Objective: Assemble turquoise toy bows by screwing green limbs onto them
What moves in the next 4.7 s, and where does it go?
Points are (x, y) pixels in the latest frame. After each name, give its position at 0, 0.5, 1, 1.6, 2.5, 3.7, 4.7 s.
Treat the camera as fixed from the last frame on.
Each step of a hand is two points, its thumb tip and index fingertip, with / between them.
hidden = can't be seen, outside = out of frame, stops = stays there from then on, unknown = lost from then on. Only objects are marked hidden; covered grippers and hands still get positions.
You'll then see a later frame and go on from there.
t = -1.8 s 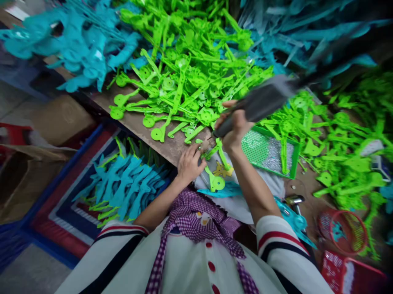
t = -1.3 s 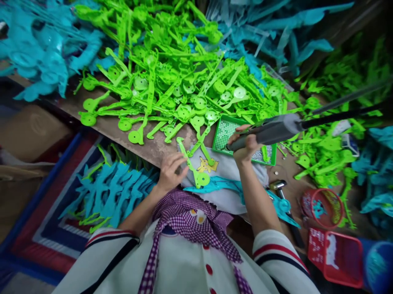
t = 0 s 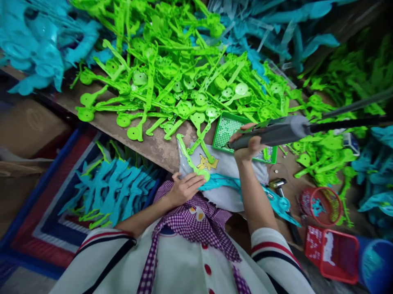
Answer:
grey electric screwdriver: (273, 133) (267, 134) (296, 138) (297, 156) (283, 161) (228, 145) (299, 124)
turquoise toy bow body: (237, 185) (237, 184) (239, 187) (230, 193) (230, 193) (244, 197) (256, 186)
green plastic bow limb: (189, 160) (188, 159) (189, 161) (190, 158) (187, 161) (185, 156) (187, 150)
left hand: (198, 187)/(207, 182) (197, 186)/(207, 181) (204, 196)/(205, 182) (213, 160)/(212, 160) (204, 166)/(204, 160) (205, 185)/(211, 183) (204, 160)/(201, 160)
right hand: (254, 137)/(243, 130) (253, 136)/(243, 130) (277, 142)/(254, 132) (273, 166)/(243, 145) (262, 170)/(239, 152) (205, 149)/(199, 141) (266, 127)/(252, 128)

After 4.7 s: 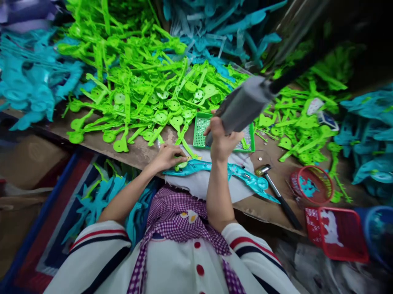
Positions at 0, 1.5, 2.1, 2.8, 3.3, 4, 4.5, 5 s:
grey electric screwdriver: (239, 108) (234, 106) (254, 106) (194, 137) (151, 160) (219, 121) (217, 111) (185, 63)
turquoise toy bow body: (227, 171) (221, 169) (221, 169) (224, 170) (220, 170) (215, 169) (203, 171) (213, 172)
green plastic bow limb: (170, 153) (168, 151) (168, 151) (165, 150) (166, 151) (167, 152) (157, 151) (162, 149)
right hand: (212, 115)/(209, 119) (235, 102)/(223, 105) (260, 102)/(234, 100) unknown

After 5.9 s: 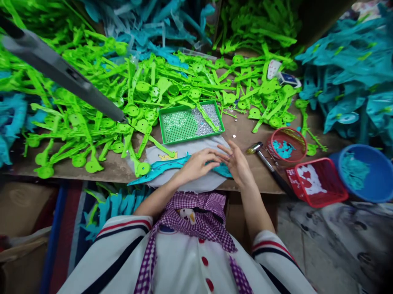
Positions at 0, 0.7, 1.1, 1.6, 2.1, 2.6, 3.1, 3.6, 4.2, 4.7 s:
green plastic bow limb: (206, 115) (206, 115) (206, 115) (206, 115) (215, 105) (238, 143) (240, 137) (236, 144) (243, 145) (230, 148)
left hand: (219, 163)/(222, 164) (208, 172)/(213, 175) (203, 150)/(209, 156) (202, 139)/(205, 145) (197, 140)/(201, 146) (196, 140)/(200, 147) (199, 141)/(201, 147) (203, 144)/(205, 150) (209, 155)/(211, 158) (200, 160)/(203, 161)
right hand: (240, 148)/(231, 143) (250, 120)/(247, 117) (194, 171)/(193, 176) (206, 120)/(209, 119) (220, 108)/(220, 109) (242, 137)/(243, 138) (248, 130)/(244, 136) (230, 129)/(231, 133) (242, 136)/(241, 138) (228, 140)/(229, 141)

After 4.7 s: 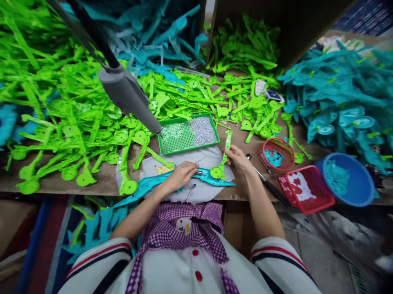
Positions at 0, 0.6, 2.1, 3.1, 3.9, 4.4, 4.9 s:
left hand: (197, 169)/(200, 169) (197, 169)/(200, 169) (197, 168)/(199, 170) (197, 169)/(198, 172) (193, 165)/(194, 164) (227, 165)/(229, 166) (220, 166)/(221, 163)
right hand: (223, 148)/(223, 150) (223, 150)/(225, 151) (229, 151)/(234, 142) (216, 180)/(211, 165) (219, 163)/(218, 165) (228, 166)/(227, 166) (226, 165)/(224, 166)

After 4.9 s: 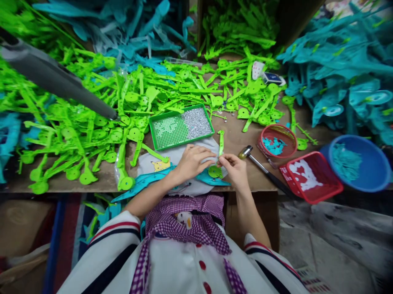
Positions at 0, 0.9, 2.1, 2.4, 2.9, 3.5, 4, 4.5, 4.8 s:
left hand: (214, 160)/(216, 157) (224, 167)/(224, 161) (219, 168)/(223, 162) (217, 168)/(223, 162) (218, 156)/(219, 147) (225, 153)/(226, 152) (220, 160)/(222, 161) stops
right hand: (219, 158)/(219, 159) (227, 142)/(226, 144) (216, 144)/(225, 144) (221, 144)/(222, 140) stops

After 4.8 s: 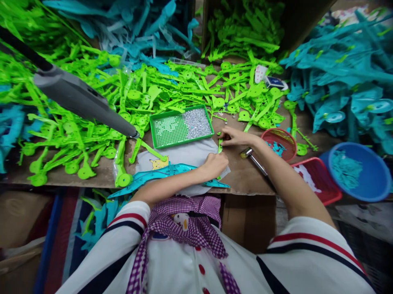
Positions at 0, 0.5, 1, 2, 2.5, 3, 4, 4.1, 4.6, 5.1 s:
right hand: (220, 144)/(222, 140) (220, 144)/(222, 140) (220, 144)/(221, 140) (220, 145)/(222, 140) (220, 144)/(221, 140) (220, 144)/(222, 141) (223, 150)/(221, 153) (223, 151)/(221, 152) (226, 159)/(217, 153) (222, 158)/(218, 154)

